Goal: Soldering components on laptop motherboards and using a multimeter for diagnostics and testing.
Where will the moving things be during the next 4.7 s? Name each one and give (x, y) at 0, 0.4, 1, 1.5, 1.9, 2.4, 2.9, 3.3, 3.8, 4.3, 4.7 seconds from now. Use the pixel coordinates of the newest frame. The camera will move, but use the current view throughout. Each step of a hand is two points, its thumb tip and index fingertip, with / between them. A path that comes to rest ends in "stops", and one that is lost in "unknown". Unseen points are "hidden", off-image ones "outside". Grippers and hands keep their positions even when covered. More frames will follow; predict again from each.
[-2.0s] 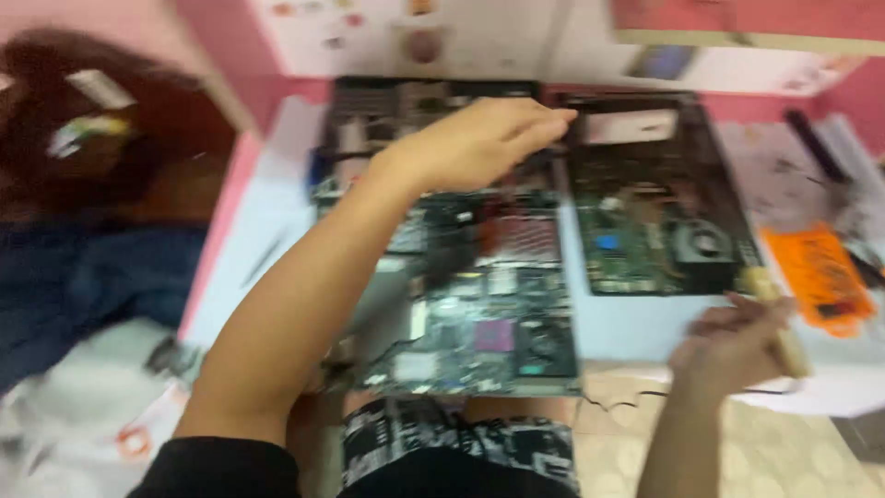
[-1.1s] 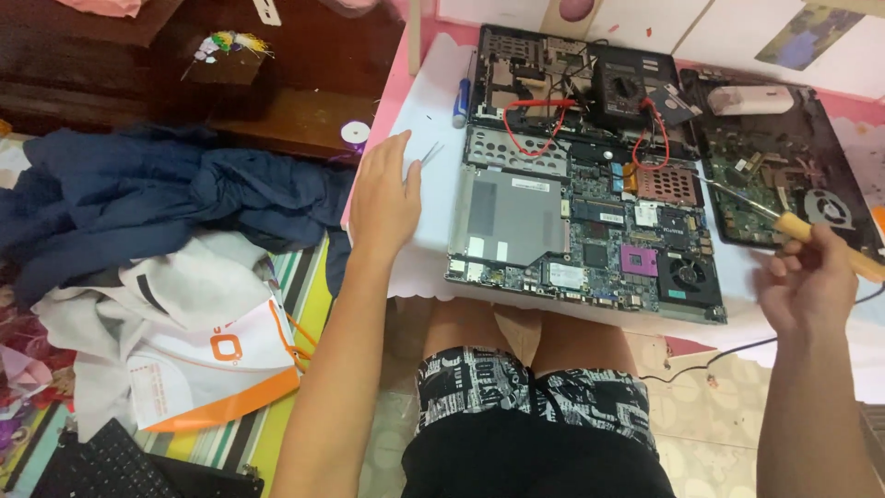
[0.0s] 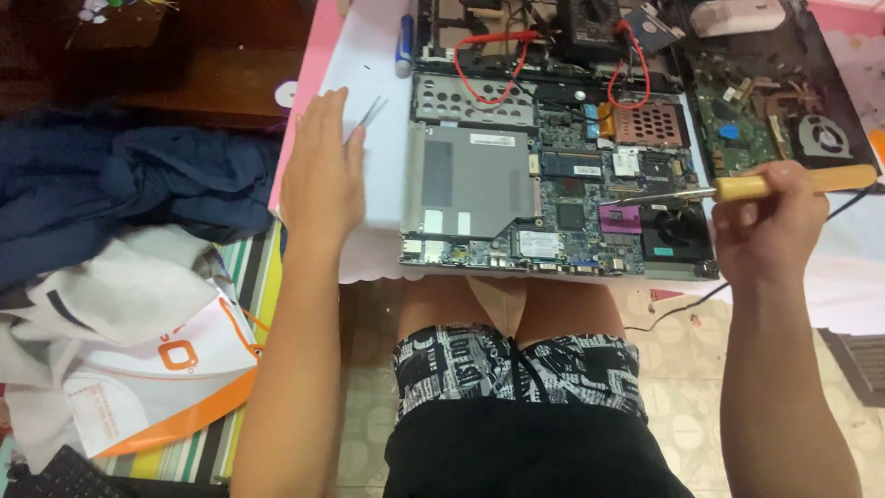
soldering iron with wooden handle: (733, 188) (700, 201) (693, 203) stops
left hand: (356, 129)/(344, 95) (360, 125)/(351, 94) (365, 124)/(357, 104) (363, 124)/(358, 107) (362, 126)/(357, 110) (363, 125)/(359, 112) stops
right hand: (763, 176)/(760, 191) (736, 181)/(726, 194) (727, 185)/(715, 194) (726, 188)/(713, 196) (726, 188)/(712, 194) stops

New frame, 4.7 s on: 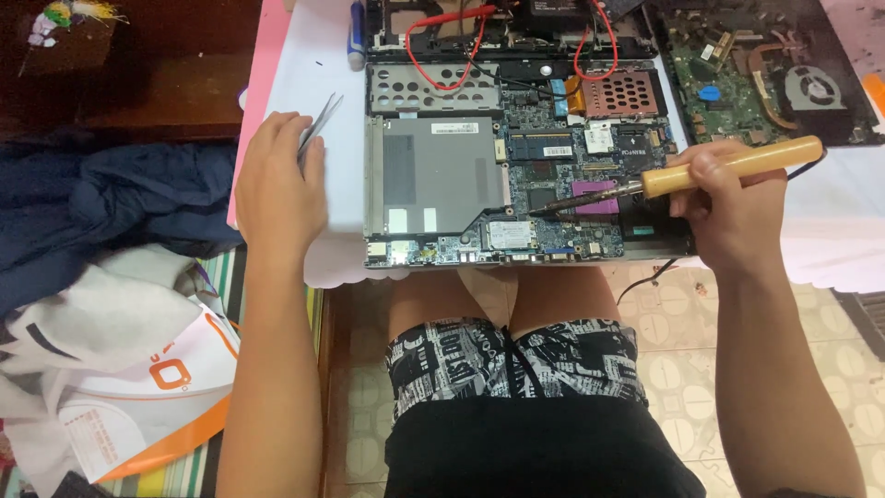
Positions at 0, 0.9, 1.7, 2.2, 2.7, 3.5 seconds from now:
soldering iron with wooden handle: (662, 181) (661, 183) (660, 184) (658, 183) (660, 185) outside
left hand: (311, 142)/(309, 123) (313, 141)/(310, 124) (313, 142)/(308, 125) (312, 142)/(310, 124) (324, 140)/(314, 127) (438, 57)/(426, 35)
right hand: (696, 162)/(682, 168) (692, 161)/(677, 169) (692, 163)/(677, 169) (689, 162)/(675, 170) (693, 162)/(675, 166) outside

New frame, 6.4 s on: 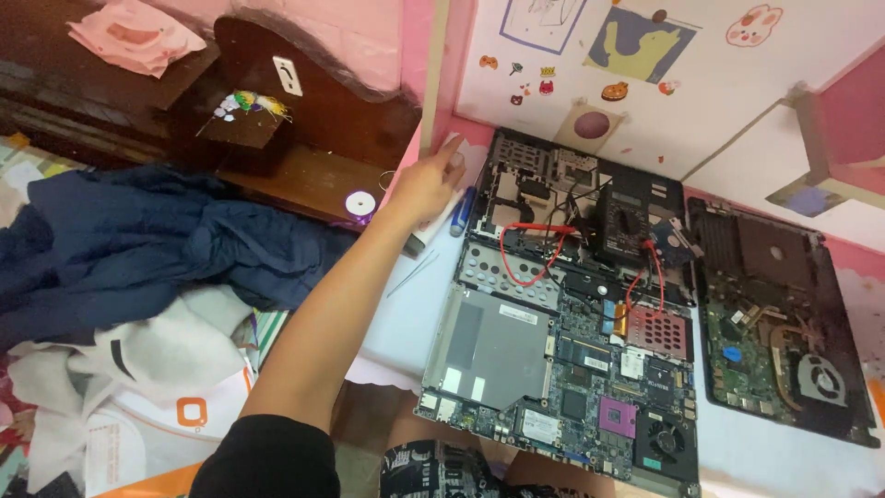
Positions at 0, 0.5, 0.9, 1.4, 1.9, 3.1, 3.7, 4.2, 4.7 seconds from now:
white oblong packet: (437, 219) hidden hidden hidden hidden (468, 209) stops
small spray bottle with white top: hidden hidden hidden hidden hidden hidden hidden (616, 176) outside
left hand: (461, 172)/(462, 146) (455, 183)/(453, 185) (456, 192)/(452, 193) (455, 189)/(451, 182) (496, 146)/(481, 153) (477, 171)/(469, 167) (468, 173)/(461, 165) (614, 171)/(648, 159) outside

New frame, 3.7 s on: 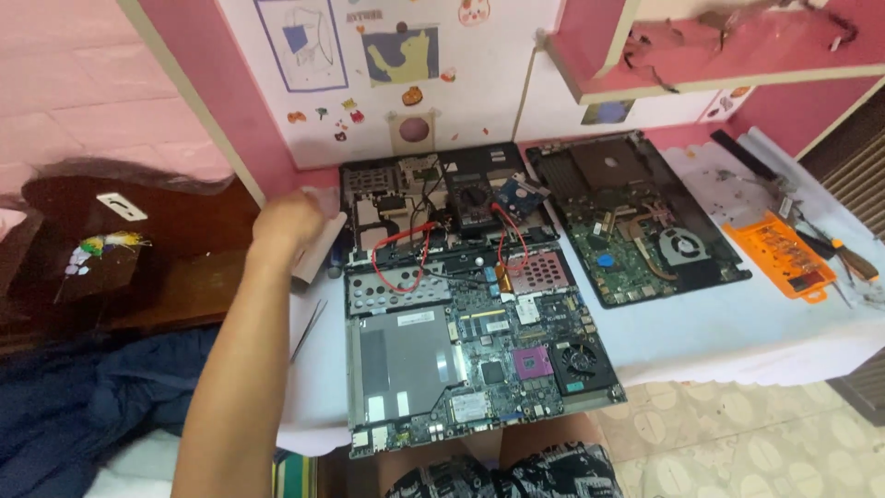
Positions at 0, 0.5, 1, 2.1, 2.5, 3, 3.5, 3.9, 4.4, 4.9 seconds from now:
small spray bottle with white top: hidden (396, 174) (677, 228) outside hidden hidden hidden hidden hidden hidden
left hand: (309, 220)/(308, 215) (389, 171)/(415, 149) (682, 223)/(691, 232) outside outside outside outside outside outside outside

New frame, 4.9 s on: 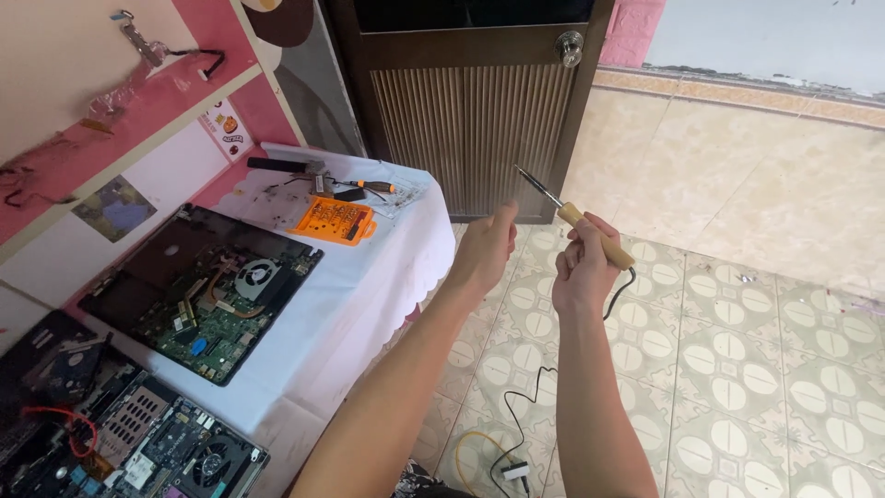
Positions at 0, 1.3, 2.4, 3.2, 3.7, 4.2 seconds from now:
left hand: (512, 206)/(509, 247) (504, 216)/(505, 249) (504, 211)/(506, 254) (507, 213)/(504, 258) (494, 216)/(494, 255) (495, 217)/(506, 248)
right hand: (580, 223)/(586, 218) (574, 220)/(573, 218) (584, 214)/(574, 239) (584, 212)/(571, 240) stops

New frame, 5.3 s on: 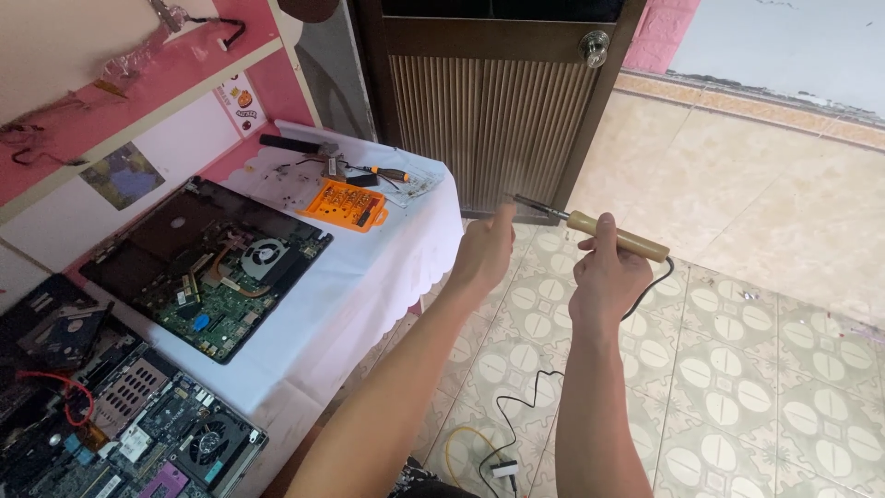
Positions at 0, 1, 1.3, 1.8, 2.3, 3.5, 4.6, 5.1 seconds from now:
soldering iron with wooden handle: (584, 223) (566, 221) (559, 220) (541, 224) (543, 226) (545, 224) stops
left hand: (508, 205)/(511, 248) (505, 202)/(505, 247) (497, 205)/(500, 243) (485, 204)/(495, 240) (475, 210)/(487, 238) (488, 213)/(493, 249) (490, 210)/(493, 249) (481, 212)/(483, 246)
right hand: (607, 221)/(590, 238) (574, 233)/(583, 223) (565, 237)/(577, 221) (549, 241)/(557, 222) (552, 243)/(561, 225) (554, 241)/(562, 224) (562, 227)/(567, 222) (563, 227)/(567, 225)

